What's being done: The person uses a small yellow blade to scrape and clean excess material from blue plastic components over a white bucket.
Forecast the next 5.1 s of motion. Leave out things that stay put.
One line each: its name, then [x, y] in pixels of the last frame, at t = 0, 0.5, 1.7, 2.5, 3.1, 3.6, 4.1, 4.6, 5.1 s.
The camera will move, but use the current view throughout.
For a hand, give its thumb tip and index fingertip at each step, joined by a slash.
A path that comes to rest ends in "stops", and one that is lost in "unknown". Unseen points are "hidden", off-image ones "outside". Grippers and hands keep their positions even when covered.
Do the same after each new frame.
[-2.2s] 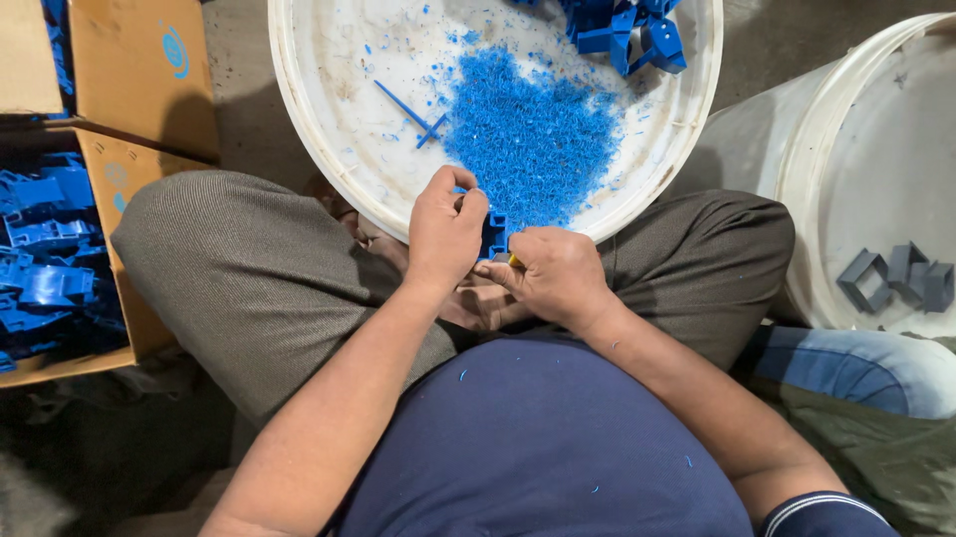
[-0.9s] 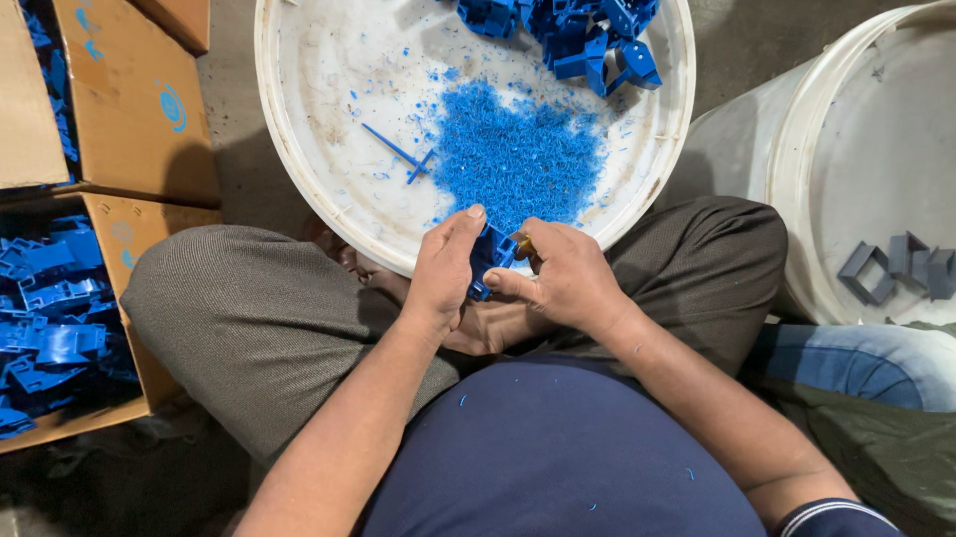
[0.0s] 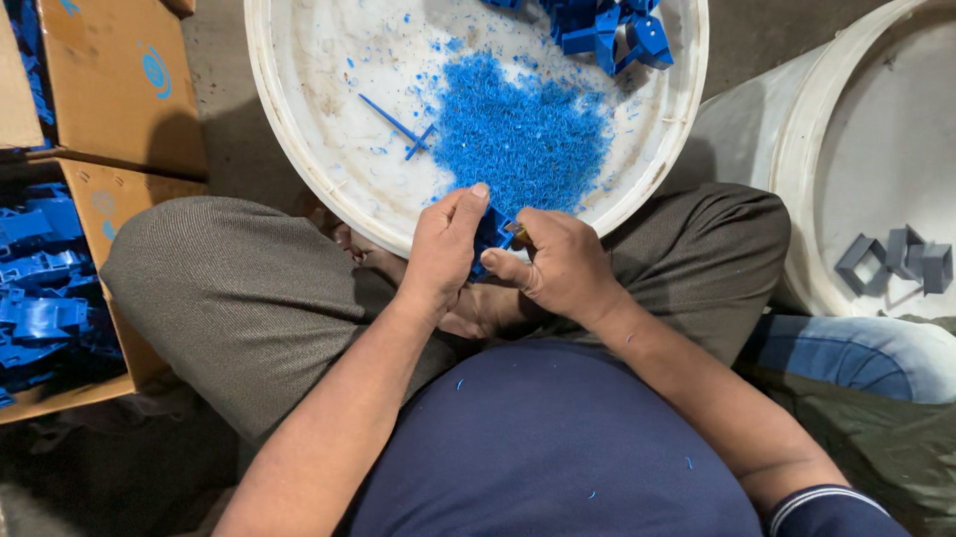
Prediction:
blue plastic component: [488, 239] [490, 243] [488, 226] [492, 219] [490, 215] [477, 233] stops
left hand: [482, 189]/[488, 223] [483, 193]/[485, 228] [468, 187]/[466, 222] [485, 209]/[472, 203] [491, 213]/[476, 205] [479, 193]/[482, 212] [488, 195]/[485, 220] stops
right hand: [480, 267]/[522, 244] [483, 274]/[527, 248] [485, 251]/[525, 242] [487, 251]/[524, 235] [490, 243]/[529, 250] [487, 276]/[518, 229] [479, 288]/[512, 232] [473, 282]/[515, 242] [473, 282]/[516, 240]

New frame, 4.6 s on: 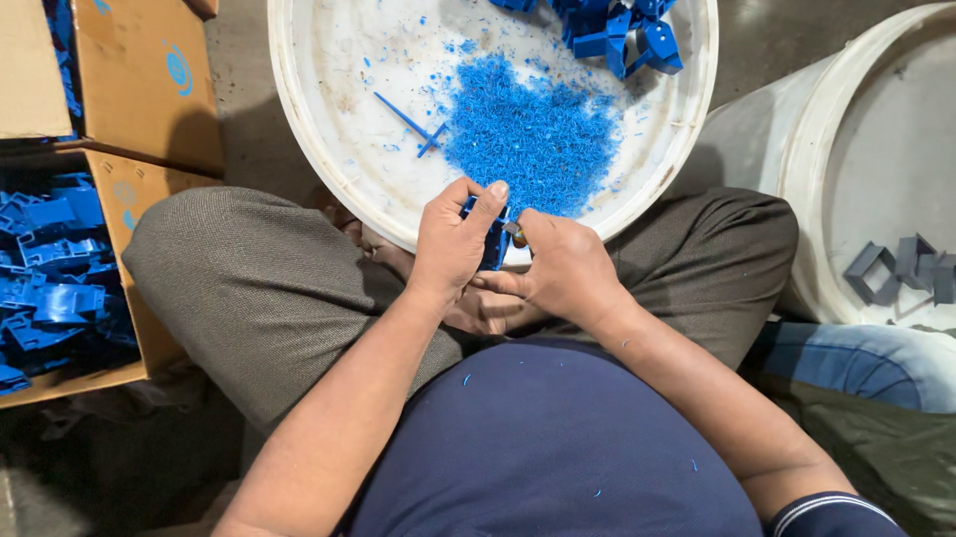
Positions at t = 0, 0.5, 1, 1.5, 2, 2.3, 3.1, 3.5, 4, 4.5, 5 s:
blue plastic component: [491, 236] [493, 234] [493, 234] [491, 233] [489, 230] [487, 228] [486, 212] [486, 212] [484, 224] stops
left hand: [502, 188]/[497, 214] [502, 186]/[498, 213] [501, 185]/[498, 210] [500, 184]/[496, 212] [494, 179]/[489, 212] [486, 177]/[484, 210] [458, 180]/[466, 188] [455, 178]/[465, 188] [481, 174]/[479, 195] [486, 176]/[477, 204] [491, 176]/[476, 205]
right hand: [483, 279]/[526, 240] [484, 278]/[528, 238] [481, 278]/[527, 241] [478, 277]/[527, 241] [480, 275]/[528, 249] [481, 273]/[528, 253] [493, 242]/[531, 242] [491, 244]/[525, 255] [493, 257]/[521, 221] [491, 260]/[530, 237] [492, 257]/[527, 238]

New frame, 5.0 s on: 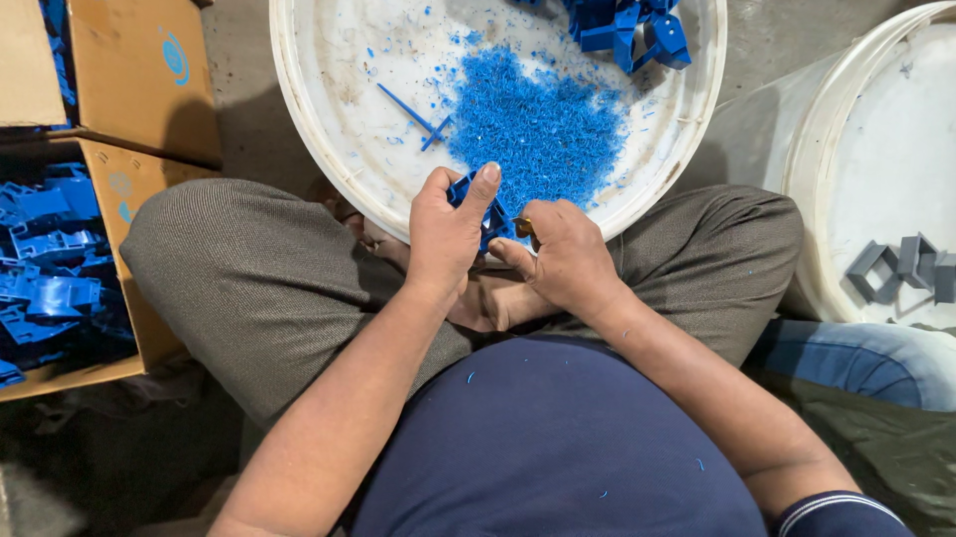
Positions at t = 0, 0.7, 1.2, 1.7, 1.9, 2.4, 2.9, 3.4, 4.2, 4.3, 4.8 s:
blue plastic component: [490, 218] [490, 215] [489, 215] [484, 220] [488, 222] [491, 231] [491, 226] [491, 237] [495, 234] [494, 234] [504, 220]
small yellow-handled blade: [523, 225] [525, 226] [522, 225] [540, 219] [526, 228] [521, 249] [543, 229] [532, 234] [528, 245] [526, 252] [558, 211]
left hand: [490, 168]/[475, 198] [489, 166]/[477, 198] [494, 170]/[475, 201] [488, 168]/[469, 205] [498, 170]/[476, 203] [511, 188]/[487, 208] [501, 177]/[492, 198] [507, 184]/[489, 211] [507, 184]/[494, 207] [506, 182]/[493, 205] [487, 185]/[498, 175]
right hand: [491, 250]/[526, 232] [490, 251]/[528, 230] [492, 251]/[522, 226] [494, 255]/[527, 221] [489, 260]/[524, 229] [489, 274]/[535, 254] [504, 247]/[522, 222] [511, 238]/[517, 232] [489, 272]/[533, 250] [492, 271]/[534, 256] [527, 218]/[528, 211]

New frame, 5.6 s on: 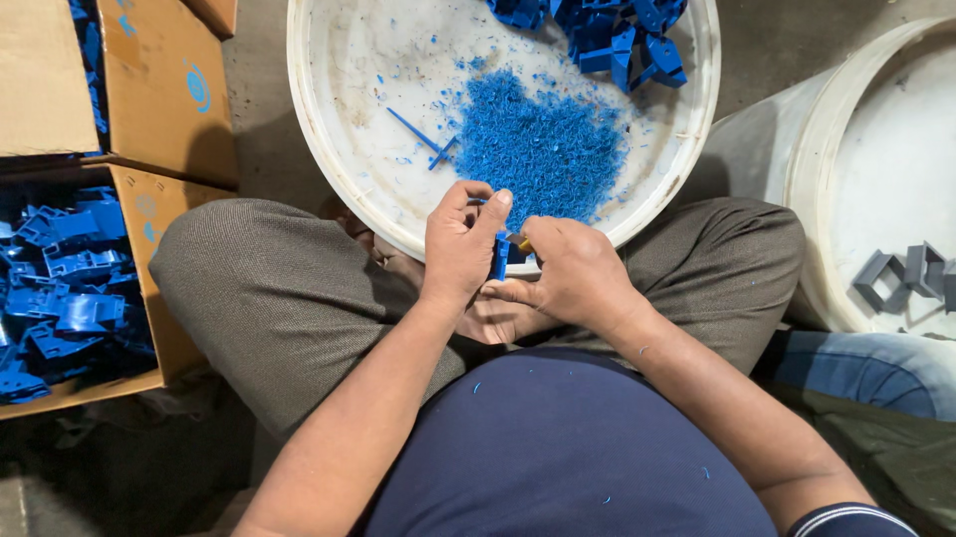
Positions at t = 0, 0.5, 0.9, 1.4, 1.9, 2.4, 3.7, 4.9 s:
small yellow-handled blade: [524, 246] [524, 249] [524, 251] [527, 246] [521, 251] [524, 247] [521, 262] [540, 230]
left hand: [506, 194]/[500, 200] [508, 197]/[499, 206] [511, 197]/[499, 205] [504, 194]/[495, 203] [507, 197]/[497, 205] [503, 194]/[494, 203] [503, 193]/[493, 205] [496, 195]/[502, 223]
right hand: [491, 290]/[522, 244] [490, 287]/[525, 249] [490, 287]/[526, 256] [487, 291]/[529, 256] [485, 289]/[525, 256] [484, 285]/[530, 259] [486, 282]/[531, 269] [497, 272]/[539, 229]

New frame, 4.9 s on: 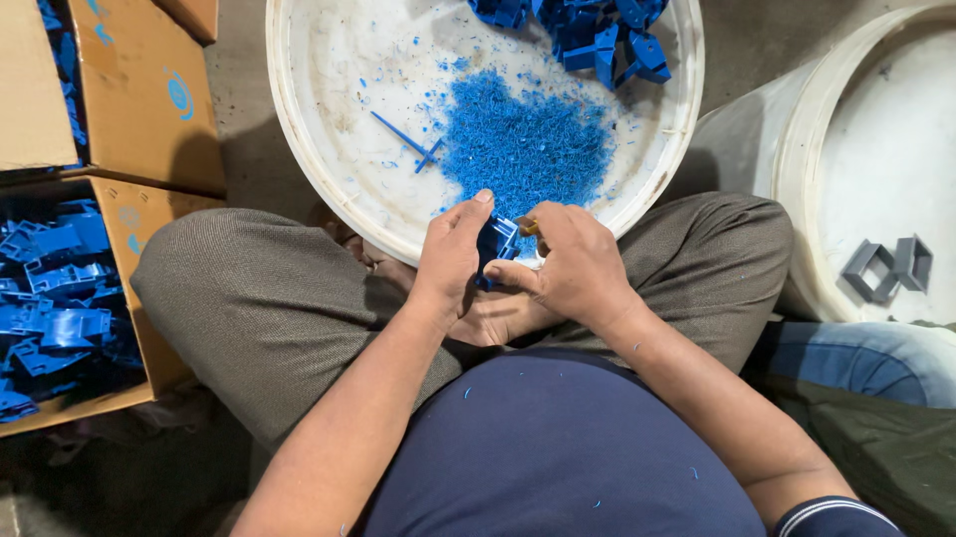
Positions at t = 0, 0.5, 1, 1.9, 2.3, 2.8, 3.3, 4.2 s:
blue plastic component: [496, 243] [500, 246] [503, 245] [502, 247] [502, 248] [505, 246] [503, 219] [497, 235]
small yellow-handled blade: [529, 231] [529, 233] [529, 234] [528, 241] [527, 241] [527, 256] [533, 234] [536, 251]
left hand: [485, 197]/[491, 226] [489, 197]/[496, 229] [493, 197]/[496, 234] [496, 197]/[497, 235] [497, 199]/[492, 237] [500, 199]/[491, 241] [493, 217]/[490, 219] [494, 207]/[487, 220]
right hand: [487, 275]/[528, 231] [487, 284]/[530, 235] [488, 284]/[532, 238] [487, 286]/[527, 242] [486, 287]/[528, 248] [495, 274]/[534, 263] [502, 258]/[535, 248] [512, 256]/[533, 257]

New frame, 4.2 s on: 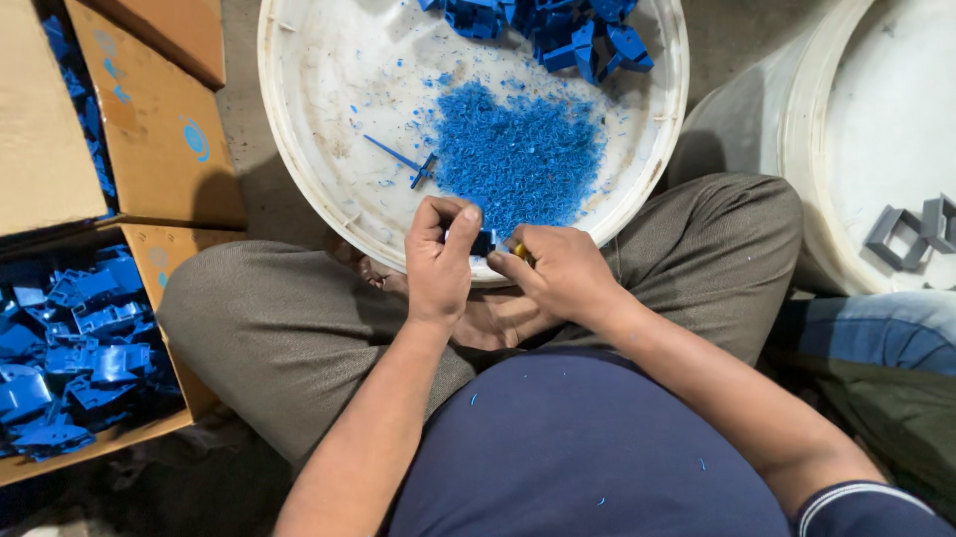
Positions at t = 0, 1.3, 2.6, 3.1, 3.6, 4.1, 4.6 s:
small yellow-handled blade: [520, 251] [583, 243] [511, 244] [508, 247] [506, 258] [508, 270] [511, 261]
left hand: [472, 212]/[468, 225] [460, 194]/[458, 236] [486, 205]/[483, 228] [484, 202]/[481, 226] stops
right hand: [495, 258]/[518, 257] [489, 265]/[492, 251] [482, 296]/[509, 243] [479, 298]/[507, 244] [478, 292]/[512, 259] [476, 290]/[520, 269] [474, 290]/[522, 265]

